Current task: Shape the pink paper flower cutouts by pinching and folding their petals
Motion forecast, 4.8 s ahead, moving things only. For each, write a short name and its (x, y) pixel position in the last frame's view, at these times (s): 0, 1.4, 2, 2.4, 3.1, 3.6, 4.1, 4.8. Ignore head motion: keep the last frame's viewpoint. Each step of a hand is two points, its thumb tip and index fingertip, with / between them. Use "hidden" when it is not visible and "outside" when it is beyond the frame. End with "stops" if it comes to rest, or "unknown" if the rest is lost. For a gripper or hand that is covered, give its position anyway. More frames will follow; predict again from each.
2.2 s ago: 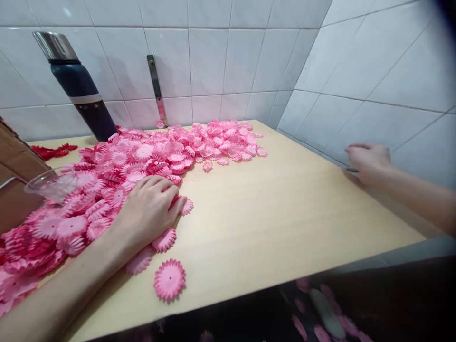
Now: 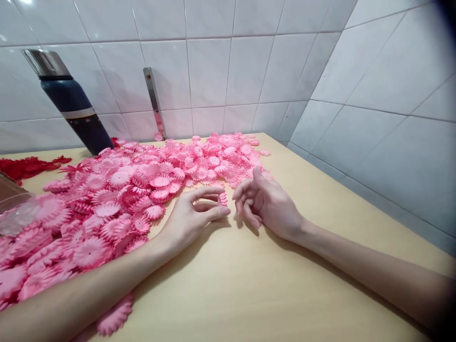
pink paper flower cutout: (223, 199) (225, 204) (213, 200) (224, 201) (227, 204) (230, 209) stops
left hand: (239, 212)/(226, 194) (226, 208)/(222, 208) (218, 201)/(209, 196) (232, 207)/(224, 213) (234, 208)/(227, 214) (232, 206)/(233, 216) stops
right hand: (250, 170)/(236, 200) (229, 206)/(231, 212) (241, 183)/(243, 188) (228, 207)/(230, 213) (227, 211)/(230, 215) (232, 208)/(232, 217) stops

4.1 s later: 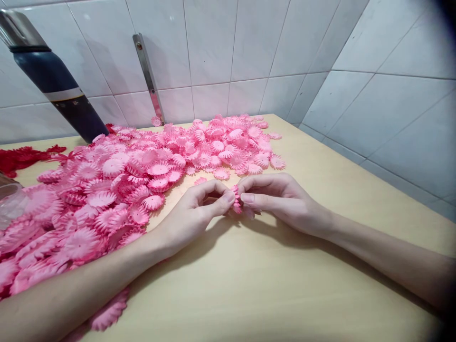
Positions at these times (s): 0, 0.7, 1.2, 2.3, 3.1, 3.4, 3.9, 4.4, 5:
right hand: (241, 198)/(241, 208) (239, 198)/(240, 209) (238, 198)/(237, 207) (239, 196)/(239, 206) (239, 193)/(241, 198) (239, 194)/(241, 200) (241, 194)/(241, 201) (241, 194)/(241, 201) (237, 200)/(243, 209)

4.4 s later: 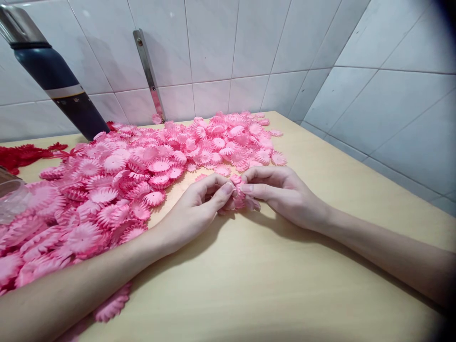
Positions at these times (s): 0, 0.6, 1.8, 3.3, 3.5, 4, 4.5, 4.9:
pink paper flower cutout: (238, 192) (238, 193) (238, 193) (236, 193) (235, 193) (236, 194) (235, 192) (241, 178)
left hand: (239, 185)/(239, 202) (242, 192)/(240, 205) (238, 188)/(238, 204) (237, 197)/(237, 204) (240, 196)/(237, 203) (249, 197)/(237, 201) (245, 195)/(237, 202) (214, 181)/(209, 189)
right hand: (241, 189)/(242, 197) (238, 195)/(244, 204) (238, 194)/(244, 202) (237, 194)/(240, 201) (237, 193)/(239, 200) (236, 194)/(240, 200) (233, 202)/(241, 201) (248, 174)/(255, 177)

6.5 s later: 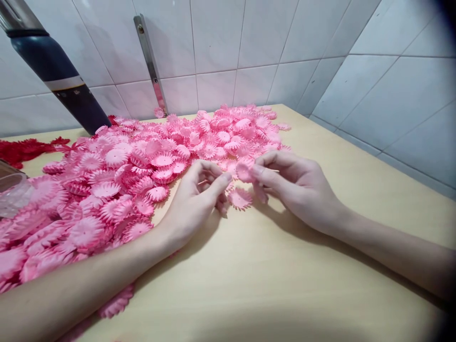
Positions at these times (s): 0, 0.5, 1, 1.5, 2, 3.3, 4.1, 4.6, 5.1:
pink paper flower cutout: (244, 171) (240, 180) (240, 179) (239, 177) (239, 178) (240, 179) stops
left hand: (237, 175)/(225, 178) (254, 185)/(243, 197) (255, 194)/(238, 196) (248, 187)/(239, 193) (247, 186)/(238, 194) (250, 190)/(244, 197) (252, 186)/(243, 195) stops
right hand: (248, 174)/(255, 178) (245, 189)/(246, 199) (245, 190)/(248, 201) (243, 187)/(245, 198) (243, 185)/(243, 197) (245, 182)/(245, 191) (246, 182)/(251, 201) stops

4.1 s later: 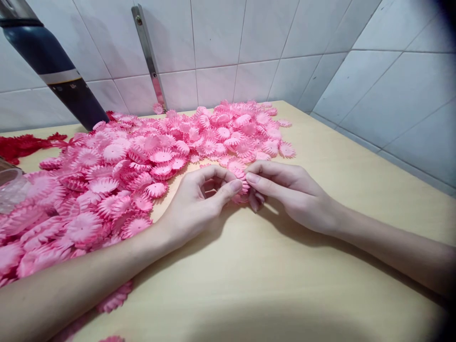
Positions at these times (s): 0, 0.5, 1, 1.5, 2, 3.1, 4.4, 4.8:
pink paper flower cutout: (241, 181) (240, 179) (240, 181) (241, 182) (242, 184) (240, 178) (240, 177) (253, 167)
left hand: (252, 184)/(243, 194) (252, 186)/(243, 194) (251, 184)/(244, 194) (244, 181)/(245, 190) (244, 183)/(246, 191) (240, 176)/(237, 189) (247, 179)/(244, 188) (232, 170)/(224, 181)
right hand: (246, 180)/(250, 199) (247, 180)/(249, 199) (247, 179)/(249, 199) (248, 178)/(250, 197) (244, 189)/(248, 196) (244, 178)/(249, 190) (245, 183)/(245, 188) (261, 159)/(264, 171)

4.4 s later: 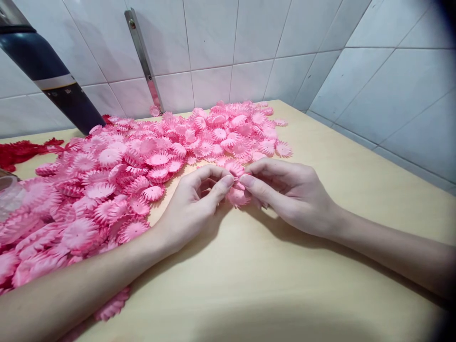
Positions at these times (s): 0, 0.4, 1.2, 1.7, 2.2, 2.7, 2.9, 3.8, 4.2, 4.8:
pink paper flower cutout: (236, 178) (249, 167) (236, 174) (237, 175) (237, 174) (240, 179) (238, 177) (241, 172) (250, 169) (237, 176)
left hand: (243, 179)/(240, 188) (228, 171)/(221, 181) (245, 177)/(234, 190) (249, 185)/(237, 191) (247, 186)/(240, 190) (244, 183)/(240, 193) (239, 180)/(236, 194) (221, 169)/(218, 178) (214, 154)/(213, 177) (249, 185)/(238, 191)
right hand: (241, 183)/(241, 188) (256, 159)/(261, 171) (240, 187)/(240, 196) (246, 184)/(241, 194) (246, 175)/(246, 188) (239, 189)/(243, 194) (240, 183)/(247, 191) (245, 172)/(260, 182) (250, 161)/(263, 172) (242, 182)/(243, 192)

